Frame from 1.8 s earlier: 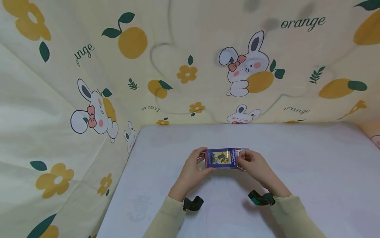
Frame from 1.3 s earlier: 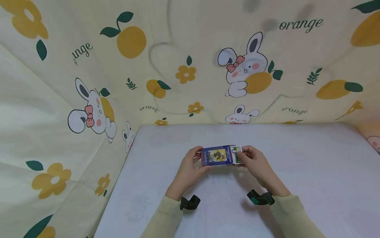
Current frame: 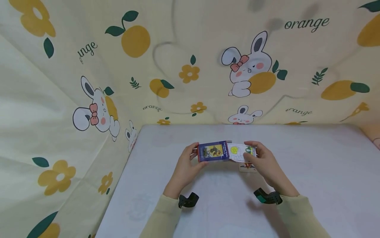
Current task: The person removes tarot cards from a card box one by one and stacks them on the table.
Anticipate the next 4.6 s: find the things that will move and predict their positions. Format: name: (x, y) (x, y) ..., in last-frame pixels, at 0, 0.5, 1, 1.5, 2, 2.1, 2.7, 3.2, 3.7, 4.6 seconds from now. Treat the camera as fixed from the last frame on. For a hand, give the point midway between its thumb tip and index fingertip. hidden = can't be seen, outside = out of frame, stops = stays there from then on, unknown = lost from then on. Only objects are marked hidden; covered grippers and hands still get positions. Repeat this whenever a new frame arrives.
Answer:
purple tarot card box: (213, 151) (214, 151) (212, 151) (212, 151) (212, 151) (212, 151) (213, 151) (213, 151) (213, 151) (220, 158)
white tarot card with yellow coin and green base: (242, 153) (241, 156) (240, 157) (246, 152) (247, 154) (246, 156) (247, 159) (246, 159) (246, 160) (249, 158)
left hand: (207, 152) (207, 152) (206, 151) (206, 152) (206, 152) (206, 152) (207, 152) (206, 152) (207, 153) (214, 157)
right hand: (247, 147) (247, 151) (245, 153) (253, 150) (255, 154) (254, 155) (255, 159) (255, 161) (255, 161) (246, 158)

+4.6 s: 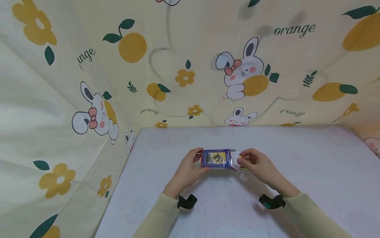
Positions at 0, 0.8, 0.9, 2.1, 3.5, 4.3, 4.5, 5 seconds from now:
purple tarot card box: (216, 159) (220, 163) (220, 162) (216, 162) (210, 158) (207, 157) stops
blue tarot card with yellow moon: hidden hidden hidden (234, 160) (236, 161) (239, 158) (244, 156) (247, 155)
left hand: (210, 159) (213, 162) (213, 162) (210, 163) (204, 159) (201, 158) stops
right hand: (242, 158) (238, 162) (238, 162) (236, 163) (246, 157) (249, 156) (253, 154) (257, 155)

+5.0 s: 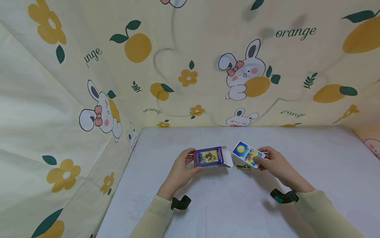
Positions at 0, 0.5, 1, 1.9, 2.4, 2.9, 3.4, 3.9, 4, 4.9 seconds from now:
purple tarot card box: (208, 157) (209, 157) (209, 157) (209, 157) (208, 157) (208, 157) (209, 159) (210, 160) (210, 161) (216, 166)
blue tarot card with yellow moon: (249, 155) (250, 155) (247, 156) (245, 159) (245, 160) (245, 160) (240, 157) stops
right hand: (258, 155) (256, 154) (255, 158) (253, 161) (252, 163) (252, 159) (250, 154) (240, 155) (238, 157) (233, 165)

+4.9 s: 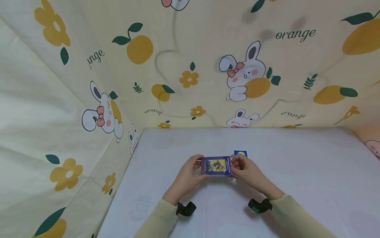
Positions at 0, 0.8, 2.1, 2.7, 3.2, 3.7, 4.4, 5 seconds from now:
purple tarot card box: (216, 166) (216, 166) (213, 163) (211, 161) stops
black tarot card with yellow pentacles: hidden (234, 164) (236, 162) (239, 163) (241, 166) (242, 170) (246, 166) (248, 164)
left hand: (210, 165) (210, 166) (207, 163) (205, 162) stops
right hand: (234, 166) (236, 166) (245, 158) (249, 157) (248, 162) (247, 166) (250, 164) (253, 161)

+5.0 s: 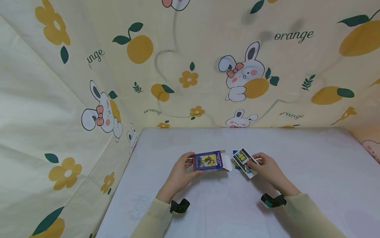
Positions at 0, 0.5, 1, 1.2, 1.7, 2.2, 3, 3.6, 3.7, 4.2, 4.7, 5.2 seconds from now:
purple tarot card box: (208, 161) (208, 161) (207, 161) (207, 161) (207, 161) (206, 161) (207, 162) (209, 162) (209, 163) (210, 165) (213, 165) (214, 166)
black tarot card with yellow pentacles: (246, 163) (243, 158) (241, 157) (241, 159) (240, 160) (239, 160) (239, 162) (239, 155) stops
right hand: (252, 161) (248, 157) (247, 158) (248, 159) (248, 162) (248, 161) (247, 159) (237, 159) (236, 160) (231, 163) stops

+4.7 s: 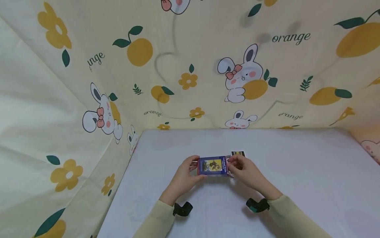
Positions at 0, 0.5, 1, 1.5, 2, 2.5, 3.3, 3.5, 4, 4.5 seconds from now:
purple tarot card box: (213, 166) (214, 166) (213, 166) (211, 164) (210, 163) (208, 162) (207, 161) (206, 161) stops
yellow tarot card with red-robed figure: hidden hidden (229, 163) (228, 163) (230, 163) (231, 162) (233, 162) (234, 162) (235, 165) (239, 166)
left hand: (206, 166) (207, 166) (206, 166) (205, 165) (204, 164) (202, 164) (201, 163) stops
right hand: (231, 164) (231, 166) (231, 167) (232, 165) (235, 163) (240, 160) (244, 159) (243, 159) (241, 163) (246, 163)

